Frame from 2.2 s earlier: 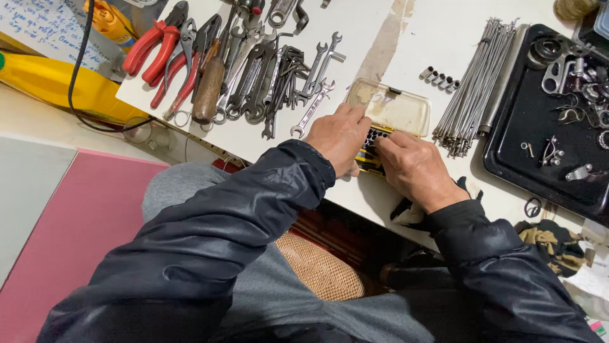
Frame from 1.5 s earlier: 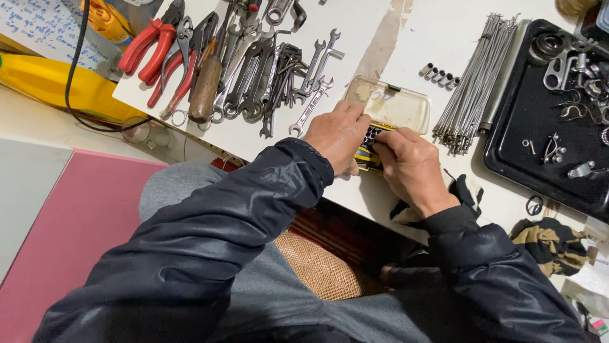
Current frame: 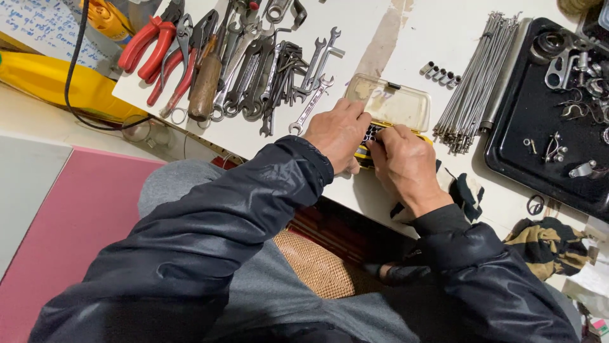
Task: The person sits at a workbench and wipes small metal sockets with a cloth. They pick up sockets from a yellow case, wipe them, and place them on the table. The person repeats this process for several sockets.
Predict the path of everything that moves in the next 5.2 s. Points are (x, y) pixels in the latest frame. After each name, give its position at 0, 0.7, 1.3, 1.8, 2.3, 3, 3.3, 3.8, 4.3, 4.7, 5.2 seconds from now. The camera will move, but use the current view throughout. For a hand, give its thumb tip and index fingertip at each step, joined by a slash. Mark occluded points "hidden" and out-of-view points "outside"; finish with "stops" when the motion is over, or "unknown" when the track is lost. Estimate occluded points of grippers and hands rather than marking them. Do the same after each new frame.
black and cream striped cloth: (457, 193) (457, 193) (457, 193) (457, 193) (457, 193) (457, 193) (457, 193) (457, 193) (433, 204) (483, 193) (461, 193)
small metal socket: hidden hidden hidden hidden (476, 172) hidden hidden hidden hidden (459, 148) hidden
left hand: (356, 178)/(361, 129) (352, 175)/(361, 128) (351, 158)/(361, 127) (362, 173)/(360, 128) (474, 169)/(481, 181) (444, 6)/(437, 9) outside (462, 103)/(464, 112) (445, 132)/(452, 110) (458, 141)/(459, 137) (465, 172)/(458, 168)
right hand: (375, 141)/(379, 143) (371, 143)/(380, 140) (371, 140)/(376, 139) (450, 137)/(447, 138) (471, 174)/(480, 172) (339, 337)/(298, 293) outside (374, 300)/(373, 283) (445, 214)/(443, 214) (507, 194)/(503, 184) (479, 191)/(485, 173)

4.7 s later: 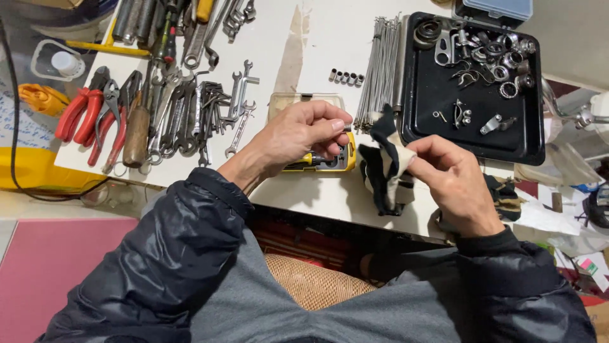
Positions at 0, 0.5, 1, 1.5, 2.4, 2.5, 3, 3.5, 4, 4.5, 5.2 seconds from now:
black and cream striped cloth: (387, 162) (365, 167) (373, 172) (380, 183) (377, 192) (365, 191) (378, 192) (369, 183) (365, 185) (378, 192) (379, 190)
small metal socket: (347, 129) hidden hidden hidden hidden hidden (373, 165) hidden hidden hidden hidden
left hand: (341, 123)/(348, 120) (361, 148)/(358, 146) (365, 157)/(365, 153) (376, 166)/(374, 165) (376, 166)/(375, 167) (370, 166)/(369, 170) (371, 169)/(373, 163) (371, 170)/(373, 166) (369, 177)/(369, 175) (374, 168)/(376, 166) (379, 158)/(367, 173)
right hand: (404, 157)/(399, 150) (376, 160)/(374, 144) (379, 159)/(374, 147) (387, 172)/(383, 166) (386, 176)/(386, 172) (376, 181)/(377, 175) (385, 168)/(387, 163) (385, 172)/(382, 165) (380, 178)/(379, 178) (387, 171)/(386, 165) (389, 171)/(388, 165)

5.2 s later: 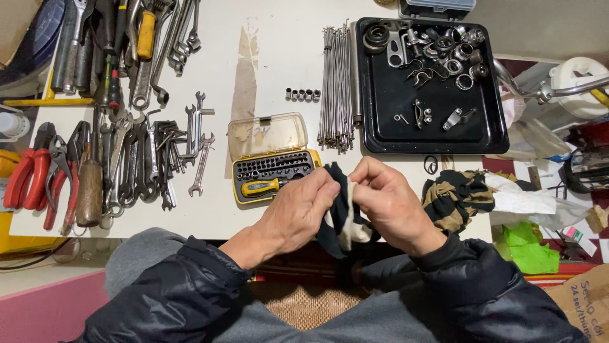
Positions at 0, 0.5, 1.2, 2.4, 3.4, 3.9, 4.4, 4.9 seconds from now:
black and cream striped cloth: (343, 213) (332, 210) (335, 217) (328, 211) (344, 191) (333, 207) (332, 212) (342, 210)
left hand: (335, 183)/(329, 197) (334, 191)/(325, 205) (332, 184)/(330, 196) (333, 183)/(334, 200) (321, 162)/(330, 164) (330, 178)/(329, 181) (329, 181)/(328, 182) (333, 187)/(334, 179)
right hand: (350, 191)/(348, 185) (339, 201)/(340, 199) (343, 203)/(340, 196) (336, 202)/(336, 201) (355, 168)/(355, 163) (336, 189)/(329, 177) (334, 198)/(327, 182) (341, 185)/(342, 176)

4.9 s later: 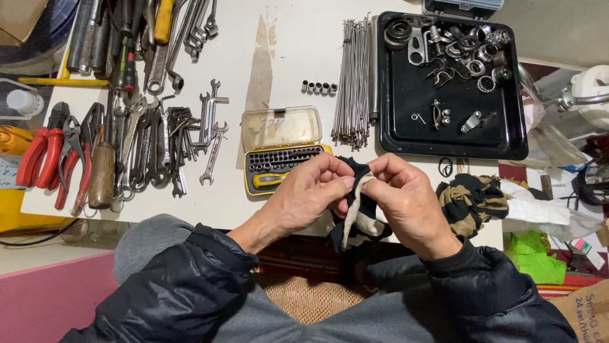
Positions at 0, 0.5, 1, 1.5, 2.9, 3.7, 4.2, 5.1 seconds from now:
black and cream striped cloth: (357, 208) (353, 209) (344, 205) (347, 205) (342, 205) (343, 204) (349, 204) (348, 196)
left hand: (350, 184)/(351, 176) (350, 188)/(352, 185) (345, 189)/(348, 189) (347, 186)/(349, 188) (344, 178)/(345, 201) (343, 181)/(344, 191) (347, 177)/(346, 190) (342, 166)/(342, 176)
right hand: (357, 183)/(359, 173) (363, 190)/(363, 187) (357, 199)/(358, 197) (358, 201)/(357, 194) (355, 196)/(354, 194) (354, 194)/(355, 193) (360, 189)/(358, 187) (367, 172)/(354, 168)

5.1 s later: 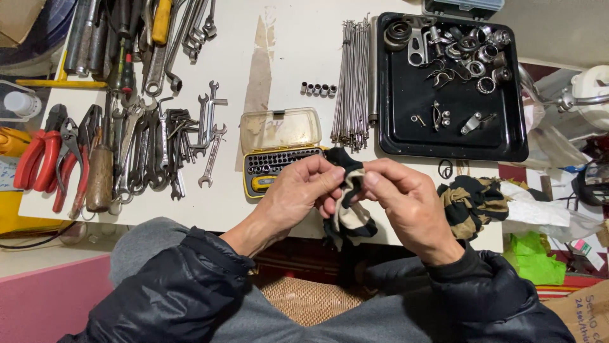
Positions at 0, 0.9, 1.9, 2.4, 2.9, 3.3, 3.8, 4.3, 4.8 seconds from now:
black and cream striped cloth: (348, 200) (342, 209) (348, 213) (346, 210) (351, 207) (352, 196) (349, 205) stops
small metal socket: hidden (340, 197) (345, 194) (359, 196) (353, 181) (359, 180) (354, 191) (354, 187) (344, 186)
left hand: (343, 170)/(342, 180) (342, 175)/(339, 194) (348, 172)/(340, 202) (352, 188)/(344, 200) (344, 167)/(347, 177) (346, 179)/(339, 182) (350, 191)/(347, 200) (349, 187)/(347, 205) (343, 179)/(344, 201)
right hand: (368, 176)/(354, 172) (350, 198)/(347, 189) (348, 201)/(352, 186) (357, 202)/(365, 184) (360, 183)/(354, 170) (365, 177)/(366, 167) (355, 194)/(351, 183) (359, 187)/(358, 178) (350, 191)/(346, 180)

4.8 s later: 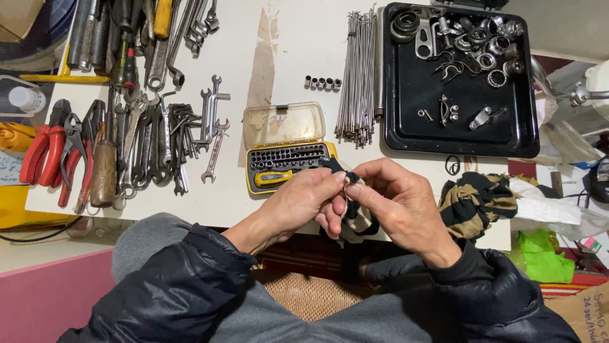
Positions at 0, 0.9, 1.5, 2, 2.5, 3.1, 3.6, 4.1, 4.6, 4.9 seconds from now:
black and cream striped cloth: (353, 205) (355, 207) (356, 198) (359, 190) (383, 176) (346, 176) (350, 182) (355, 186) (358, 187) (349, 186)
small metal socket: (346, 181) (353, 180) hidden hidden (358, 176) hidden hidden hidden hidden hidden
left hand: (346, 174)/(347, 196) (350, 176)/(350, 197) (349, 169)/(348, 185) (338, 162)/(338, 178) (351, 173)/(352, 190) (349, 187)/(352, 201) (353, 184)/(348, 202) (351, 185)/(350, 192) (353, 184)/(348, 196) (347, 178)/(342, 206)
right hand: (353, 187)/(349, 176) (358, 182)/(357, 170) (354, 191)/(366, 153) (389, 195)/(388, 194) (408, 170)/(401, 169) (359, 199)/(357, 177) (359, 199)/(357, 187) (363, 198)/(367, 185) (366, 193)/(368, 183) (360, 202)/(359, 189)

